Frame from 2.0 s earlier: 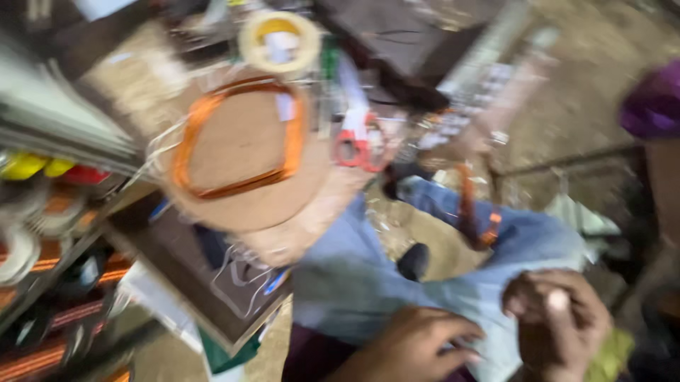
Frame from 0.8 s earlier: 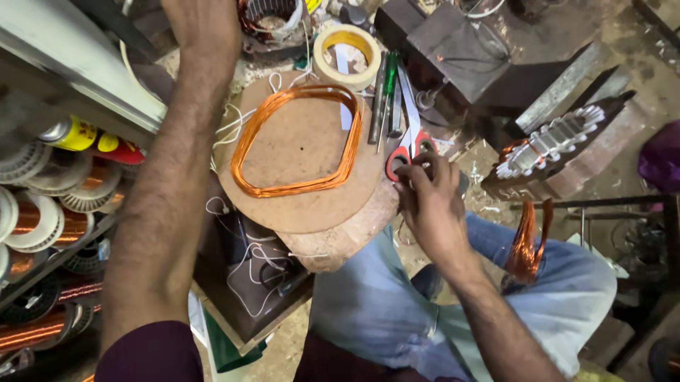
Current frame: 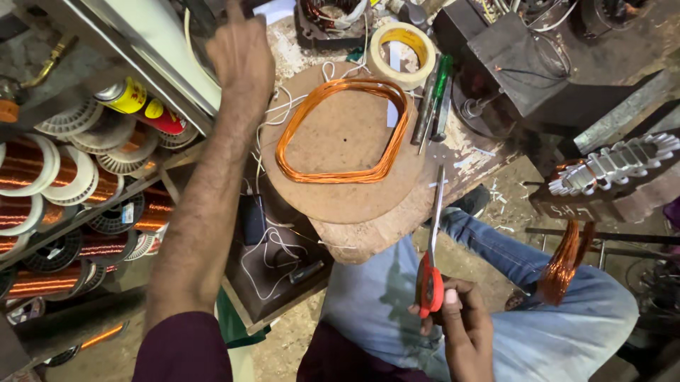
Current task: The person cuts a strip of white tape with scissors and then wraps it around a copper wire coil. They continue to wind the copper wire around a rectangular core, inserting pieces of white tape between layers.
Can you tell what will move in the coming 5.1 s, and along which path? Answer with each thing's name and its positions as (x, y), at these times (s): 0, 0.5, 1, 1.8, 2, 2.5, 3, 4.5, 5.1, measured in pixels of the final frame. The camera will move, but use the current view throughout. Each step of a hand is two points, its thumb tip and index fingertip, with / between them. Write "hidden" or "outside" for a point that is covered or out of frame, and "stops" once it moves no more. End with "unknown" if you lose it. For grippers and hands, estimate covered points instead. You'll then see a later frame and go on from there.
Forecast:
red-handled scissors: (431, 249) (430, 245) (420, 267) (429, 279) (437, 311) (423, 310) (422, 304) (430, 304) (395, 305)
long white tape strip: (276, 11) (276, 11) (284, 27) (397, 180) (423, 193) (449, 216) (455, 230) (383, 304) (318, 293)
left hand: (253, 30)/(253, 26) (228, 49)/(191, 48) (243, 37)/(206, 41) (395, 248)/(371, 202) (435, 271)/(433, 227) (451, 286)/(443, 226) (435, 282)/(414, 226) (418, 274)/(414, 256) (361, 264)/(354, 250)
right hand: (451, 293)/(438, 286) (441, 294)/(436, 278) (416, 312)/(414, 291) (418, 336)/(421, 310) (437, 381)/(434, 337) outside/(438, 351) (435, 365)/(451, 355) (426, 360)/(437, 348) (383, 359)/(397, 339)

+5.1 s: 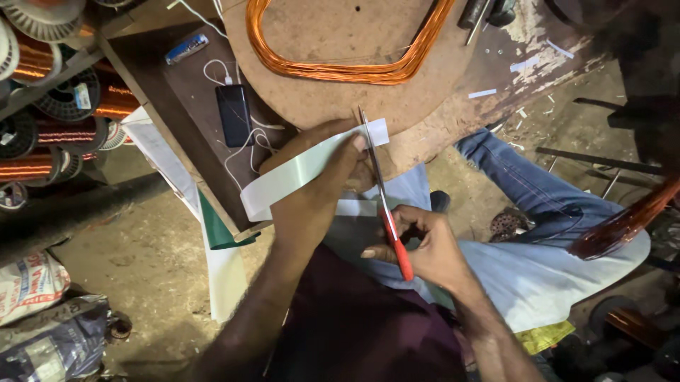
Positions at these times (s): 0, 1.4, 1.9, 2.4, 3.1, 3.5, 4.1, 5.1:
left hand: (356, 145)/(348, 126) (352, 138)/(349, 119) (350, 137)/(350, 117) (352, 135)/(347, 117) (347, 135)/(347, 118) (352, 139)/(351, 121) (343, 138)/(347, 118) (346, 138)/(346, 117)

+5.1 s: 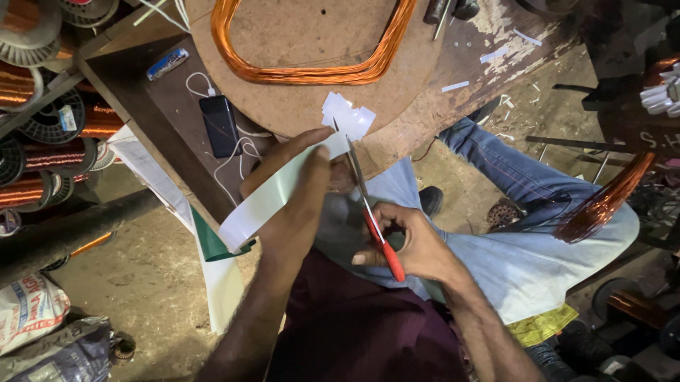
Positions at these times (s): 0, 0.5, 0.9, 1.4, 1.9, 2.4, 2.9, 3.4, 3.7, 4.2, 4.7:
long white tape strip: (271, 195) (275, 190) (272, 190) (265, 197) (258, 204) (255, 204) (265, 196) (274, 190) (284, 184) (297, 176) (302, 173)
left hand: (324, 150)/(324, 130) (328, 148)/(327, 131) (327, 146)/(327, 126) (325, 148)/(326, 129) (333, 149)/(326, 129) (337, 147)/(330, 130) (334, 147)/(330, 129) (336, 149)/(332, 130) (330, 148)/(328, 127) (333, 151)/(327, 129) (338, 150)/(330, 132)

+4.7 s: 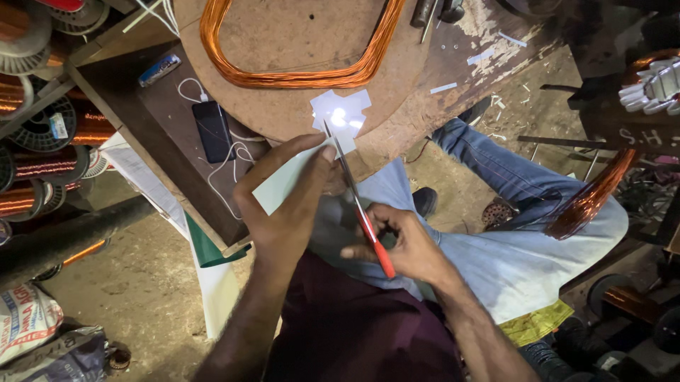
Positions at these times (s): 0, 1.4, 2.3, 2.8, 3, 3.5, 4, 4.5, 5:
red-handled scissors: (357, 204) (359, 204) (357, 206) (444, 266) (460, 339) (454, 335) stops
long white tape strip: (290, 178) (310, 154) (326, 147) (395, 172) hidden hidden hidden hidden hidden
small white tape piece: hidden hidden hidden hidden hidden hidden (378, 113) (477, 186) (539, 218)
left hand: (325, 156)/(317, 138) (323, 153)/(314, 133) (323, 155)/(314, 135) (392, 186)/(389, 165) (464, 204)/(468, 177) (371, 151)/(375, 118) (345, 117)/(345, 94) (452, 196)/(468, 157) (532, 209)/(543, 201)
right hand: (349, 256)/(368, 239) (350, 255)/(370, 242) (350, 259)/(368, 242) (443, 316)/(453, 296) (481, 355)/(477, 336) (432, 183)/(427, 166) (394, 125)/(398, 109) (496, 195)/(502, 176) (534, 225)/(553, 211)

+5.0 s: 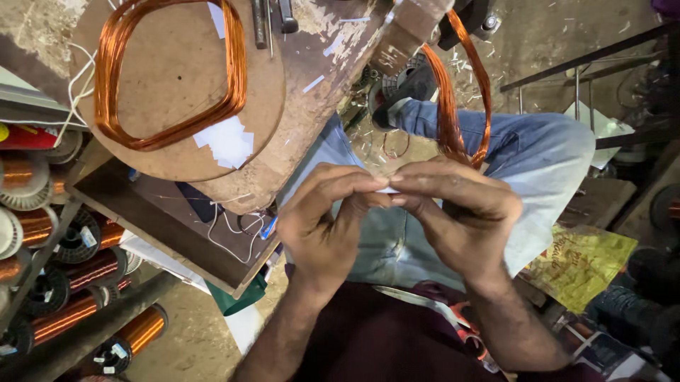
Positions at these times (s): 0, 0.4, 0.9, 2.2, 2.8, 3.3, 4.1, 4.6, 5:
small white tape piece: (388, 190) (412, 168) (469, 13) hidden hidden hidden hidden hidden hidden
small white tape piece: hidden hidden hidden (214, 149) (326, 163) (362, 173) (422, 43) (422, 44) hidden
left hand: (373, 186)/(372, 178) (399, 164)/(398, 155) (425, 69)/outside (202, 171)/(192, 151) (306, 176)/(304, 149) (341, 178)/(345, 163) (395, 71)/outside (390, 67)/(323, 5) (386, 79)/(313, 8)
right hand: (398, 195)/(400, 179) (422, 167)/(429, 155) (470, 36)/(485, 17) (236, 173)/(222, 149) (341, 173)/(340, 147) (377, 183)/(377, 163) (435, 60)/(446, 42) (426, 62)/(439, 30) (470, 116)/(491, 68)

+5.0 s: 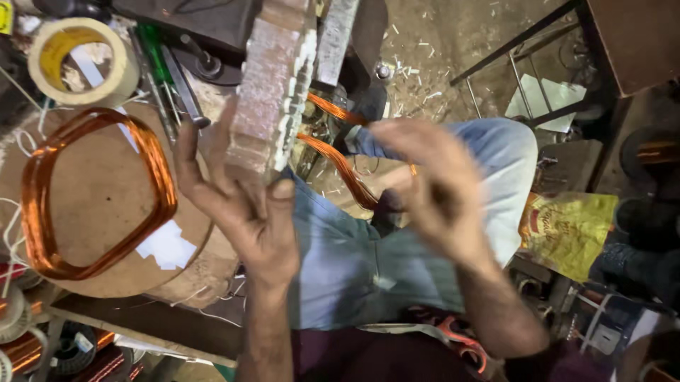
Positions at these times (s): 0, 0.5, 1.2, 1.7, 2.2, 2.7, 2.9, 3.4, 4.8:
copper wire coil: (351, 154) (361, 173) (342, 191) (336, 194) (354, 177) (366, 179) (390, 174) (384, 120) (236, 107)
left hand: (292, 185)/(201, 146) (419, 253)/(402, 243) (362, 277)/(354, 270) (349, 276)/(343, 259) (277, 295)/(191, 234) (290, 140)/(208, 119) (292, 145)/(219, 140) (314, 141)/(250, 130) (203, 114)/(218, 108)
right hand: (389, 180)/(388, 138) (422, 192)/(421, 182) (409, 218)/(399, 211) (577, 143)/(569, 150) (429, 233)/(447, 174) (422, 225)/(414, 237) (498, 228)/(470, 174) (377, 153)/(400, 91) (318, 187)/(320, 165)

